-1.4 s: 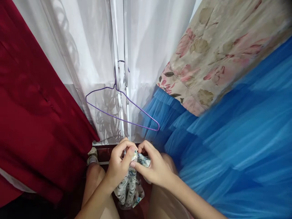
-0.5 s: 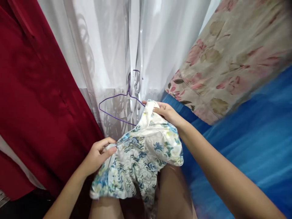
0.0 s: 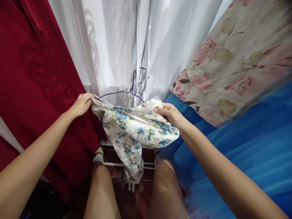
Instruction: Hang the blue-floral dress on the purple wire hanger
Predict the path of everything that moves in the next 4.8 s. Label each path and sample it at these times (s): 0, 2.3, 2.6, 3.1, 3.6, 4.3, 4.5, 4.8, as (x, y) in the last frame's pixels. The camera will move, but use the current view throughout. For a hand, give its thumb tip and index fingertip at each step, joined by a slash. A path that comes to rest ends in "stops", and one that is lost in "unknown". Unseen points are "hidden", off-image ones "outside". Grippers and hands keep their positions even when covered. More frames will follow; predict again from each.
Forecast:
blue-floral white dress: (133, 134) (136, 148) (132, 147) (152, 142) (144, 140) (137, 139) (142, 139) (147, 143)
left hand: (94, 102)/(97, 102) (120, 164)/(115, 156) (119, 166)/(113, 157) (145, 174)/(147, 174) (141, 175)/(144, 175) (142, 180)/(144, 183) (137, 154)/(139, 146) (148, 115)/(148, 115)
right hand: (153, 111)/(151, 110) (165, 166)/(162, 163) (140, 162)/(138, 173) (147, 171)/(144, 181) (146, 172)/(148, 181) (155, 105)/(149, 111) (150, 120)/(146, 127) (149, 120)/(148, 129)

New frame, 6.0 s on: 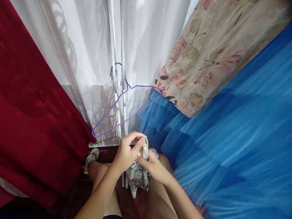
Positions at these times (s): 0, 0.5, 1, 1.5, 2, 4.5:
blue-floral white dress: (139, 170) (125, 169) (115, 155) (111, 142) (115, 146) hidden
left hand: (144, 139)/(146, 138) (111, 165)/(109, 169) (88, 144)/(83, 148) (81, 114)/(76, 119) (88, 118)/(82, 124) unknown
right hand: (134, 158)/(133, 157) (134, 147)/(138, 146) (134, 121)/(131, 118) (130, 123)/(132, 129) (133, 124)/(134, 129) unknown

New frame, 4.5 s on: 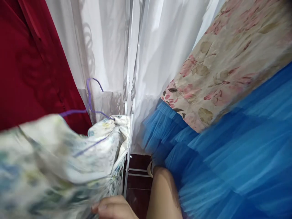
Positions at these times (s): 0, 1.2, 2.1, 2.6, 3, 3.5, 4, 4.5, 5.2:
blue-floral white dress: hidden (110, 146) (122, 138) (121, 135) (119, 141) (117, 156) (113, 134) (128, 161) (142, 156)

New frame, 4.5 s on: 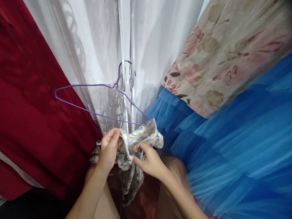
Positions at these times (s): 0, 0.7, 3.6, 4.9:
blue-floral white dress: (133, 155) (147, 149) (127, 140) (131, 141)
left hand: (121, 131)/(123, 134) (124, 151)/(124, 154) unknown
right hand: (133, 158)/(134, 153) (152, 105)/(153, 107) (134, 160)/(134, 170) (144, 112)/(140, 119)

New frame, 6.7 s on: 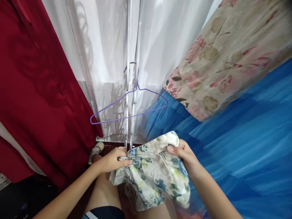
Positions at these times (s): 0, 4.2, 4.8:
blue-floral white dress: (153, 172) (114, 137) (122, 128)
left hand: (134, 165)/(128, 168) (111, 165)/(106, 153) (127, 160)/(128, 164)
right hand: (166, 149)/(165, 153) (124, 151)/(124, 157) (130, 151)/(131, 158)

